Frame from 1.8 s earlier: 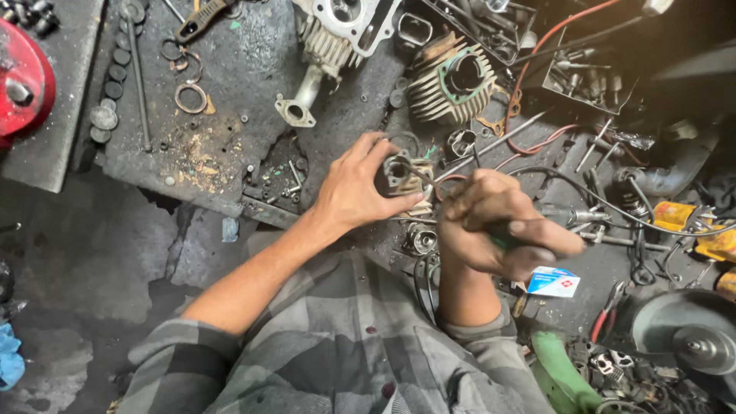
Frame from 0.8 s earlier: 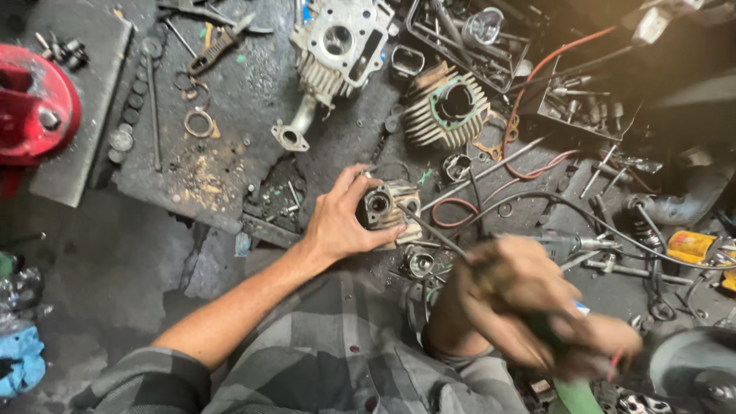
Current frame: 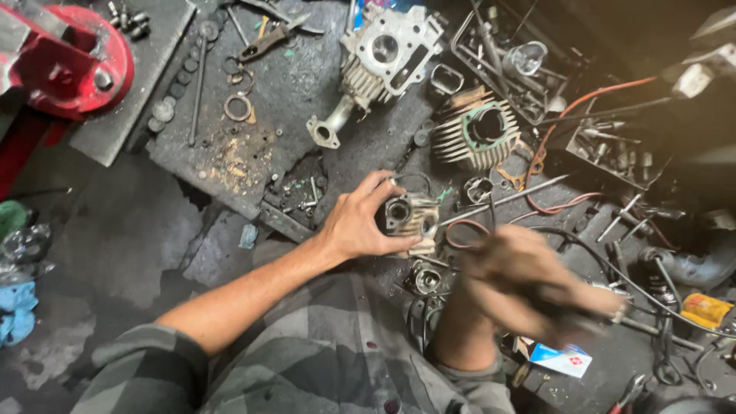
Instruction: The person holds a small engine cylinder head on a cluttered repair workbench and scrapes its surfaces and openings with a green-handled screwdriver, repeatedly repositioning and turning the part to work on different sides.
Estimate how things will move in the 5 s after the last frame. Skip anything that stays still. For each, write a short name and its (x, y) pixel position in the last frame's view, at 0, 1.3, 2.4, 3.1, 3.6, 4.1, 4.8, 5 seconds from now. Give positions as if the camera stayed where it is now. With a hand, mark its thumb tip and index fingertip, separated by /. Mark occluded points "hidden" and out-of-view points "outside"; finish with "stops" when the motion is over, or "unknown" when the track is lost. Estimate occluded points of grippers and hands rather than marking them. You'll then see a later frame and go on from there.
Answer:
green-handled screwdriver: (512, 279) (497, 309) (487, 239) (481, 267) (475, 262) (444, 279) (448, 278) (457, 273)
right hand: (581, 356)/(559, 291) (531, 394)/(521, 331) (586, 288)/(522, 271) (574, 324)/(509, 291) (552, 306)/(500, 275) (490, 337)/(456, 289) (470, 368)/(480, 325) (531, 363)/(510, 306)

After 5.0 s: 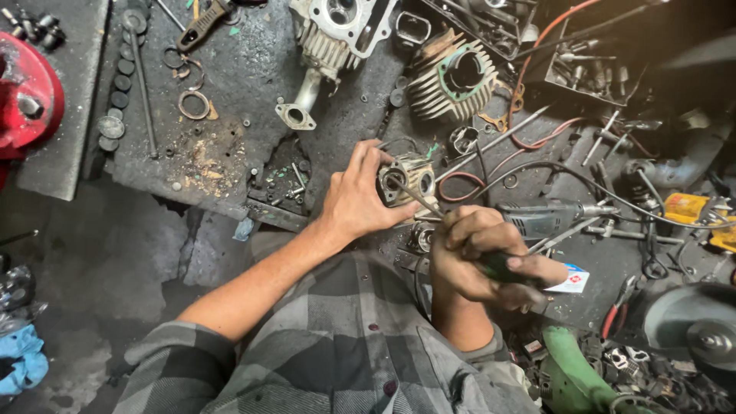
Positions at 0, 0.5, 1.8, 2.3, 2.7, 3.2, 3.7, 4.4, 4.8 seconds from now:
green-handled screwdriver: (462, 232) (496, 201) (496, 196) (470, 168) (491, 198) (473, 197) (462, 227) (444, 225) (441, 234)
left hand: (414, 205)/(387, 156) (418, 212)/(393, 163) (406, 208)/(386, 155) (403, 205)/(384, 141) (404, 209)/(388, 159) (405, 208)/(388, 155) (408, 203)/(386, 139) (418, 202)/(398, 153) (420, 201)/(395, 149)
right hand: (547, 302)/(520, 254) (604, 217)/(530, 210) (588, 210)/(519, 209) (562, 168)/(496, 181) (576, 203)/(506, 208) (564, 215)/(489, 212) (519, 262)/(474, 228) (512, 306)/(494, 251) (452, 270)/(449, 240)

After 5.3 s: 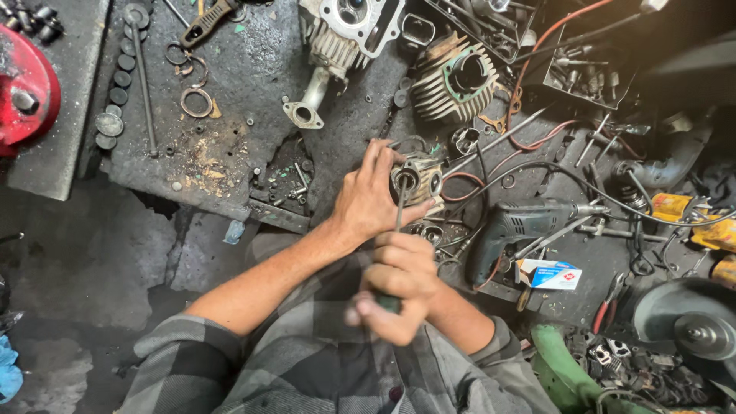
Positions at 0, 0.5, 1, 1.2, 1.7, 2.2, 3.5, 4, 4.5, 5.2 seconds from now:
small finned engine cylinder head: (415, 184) (417, 182) (422, 198) (426, 199) (425, 198) (424, 202) (421, 206) (412, 224) (406, 227) (364, 214)
green-handled screwdriver: (394, 247) (382, 227) (472, 235) (468, 238) (482, 211) (583, 245) (605, 242) (533, 261) (539, 258) (533, 239)
left hand: (431, 204)/(399, 157) (401, 182)/(403, 159) (435, 227)/(422, 183) (434, 231)/(425, 187) (443, 233)/(434, 186) (436, 237)/(428, 197) (431, 252)/(459, 203) (429, 282)/(454, 233) (412, 248)/(420, 212) (358, 222)/(375, 187)
right hand: (330, 306)/(359, 306) (339, 242)/(379, 232) (490, 234)/(507, 204) (469, 246)/(472, 223) (518, 222)/(526, 204) (636, 262)/(575, 233) (708, 246)/(639, 211) (638, 271)/(593, 253) (627, 266)/(584, 252) (598, 240)/(558, 232)

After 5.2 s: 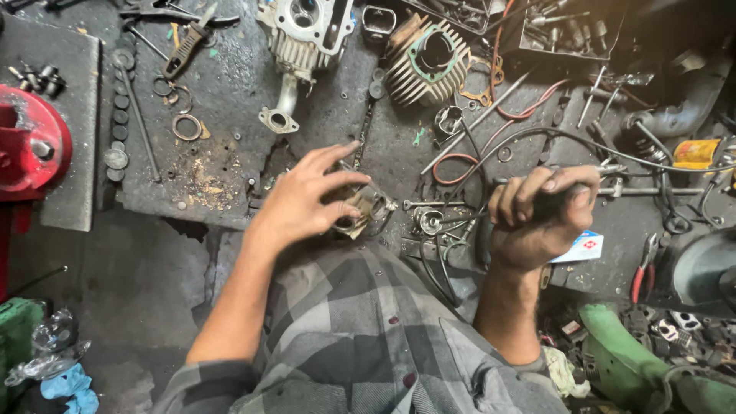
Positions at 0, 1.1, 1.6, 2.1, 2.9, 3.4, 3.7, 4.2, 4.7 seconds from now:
small finned engine cylinder head: (357, 207) (360, 207) (370, 200) (373, 188) (372, 201) (377, 209) (381, 209) (366, 203) (361, 179)
green-handled screwdriver: (523, 207) (431, 188) (444, 154) (446, 151) (468, 137) (486, 142) (485, 176) (570, 203) (532, 227)
left hand: (353, 216)/(363, 180) (379, 215)/(344, 170) (390, 204)/(360, 176) (391, 193)/(360, 167) (385, 222)/(366, 187) (383, 232)/(374, 189) (386, 231)/(380, 189) (375, 236)/(349, 175) (363, 229)/(344, 165)
right hand: (589, 196)/(549, 195) (509, 196)/(481, 192) (552, 141)/(504, 115) (465, 173)/(481, 157) (462, 163)/(492, 137) (525, 136)/(495, 170) (509, 174)/(485, 211) (717, 225)/(661, 197) (647, 263)/(582, 227)

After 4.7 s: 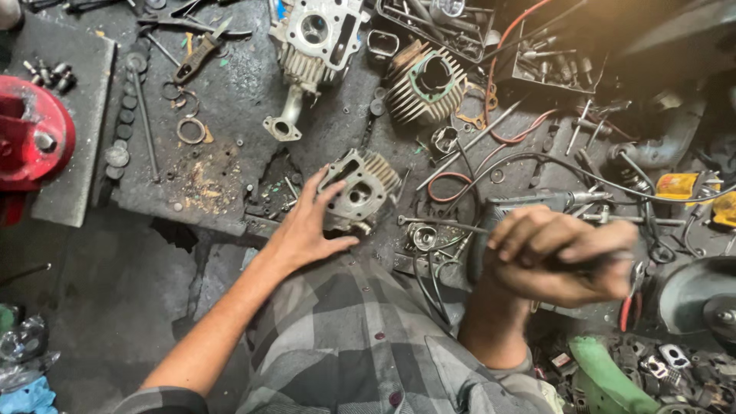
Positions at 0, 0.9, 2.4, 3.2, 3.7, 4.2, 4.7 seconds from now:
small finned engine cylinder head: (358, 191) (384, 205) (363, 225) (362, 224) (354, 219) (362, 220) (357, 212)
green-handled screwdriver: (523, 241) (430, 250) (450, 194) (398, 205) (418, 223) (414, 230) (414, 249)
left hand: (357, 241)/(342, 176) (378, 171)/(369, 140) (366, 190)/(348, 180) (365, 186)/(345, 175) (322, 185)/(294, 169) (376, 246)/(313, 195) (377, 231)/(320, 213)
right hand: (633, 279)/(571, 242) (453, 276)/(443, 273) (525, 166)/(476, 193) (432, 155)/(406, 183) (428, 222)/(415, 235) (430, 240)/(423, 244) (458, 250)/(448, 246)

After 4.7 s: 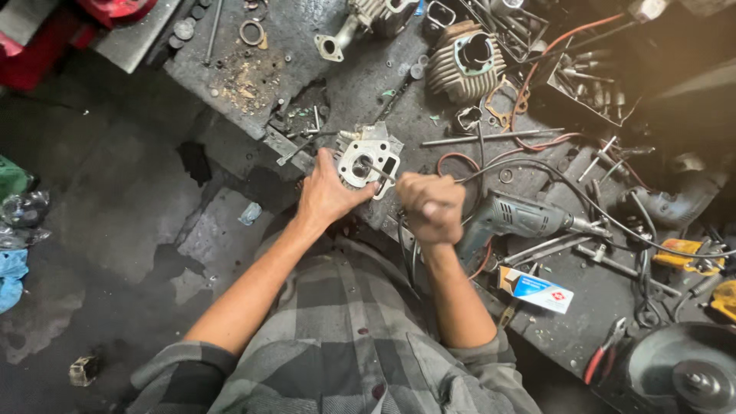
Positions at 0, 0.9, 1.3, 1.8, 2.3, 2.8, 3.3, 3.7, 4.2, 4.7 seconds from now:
small finned engine cylinder head: (367, 163) (371, 172) (383, 148) (384, 147) (384, 149) (381, 147) stops
green-handled screwdriver: (407, 192) (434, 171) (401, 180) (424, 180) (442, 179) (449, 172) (455, 173) (445, 158) (498, 167) (408, 147)
left hand: (379, 186)/(333, 154) (361, 213)/(346, 159) (390, 174)/(356, 134) (388, 178)/(353, 132) (389, 179)/(355, 135) (384, 177)/(348, 132) (384, 176)/(348, 136) (382, 178)/(347, 131) (379, 175)/(347, 127) (382, 177)/(353, 130)
right hand: (447, 199)/(439, 204) (482, 162)/(463, 173) (418, 209)/(415, 211) (428, 196)/(420, 209) (470, 192)/(456, 205) (497, 195)/(477, 207) (501, 190)/(483, 197) (510, 175)/(492, 187) (539, 172)/(517, 184) (429, 154)/(425, 171)

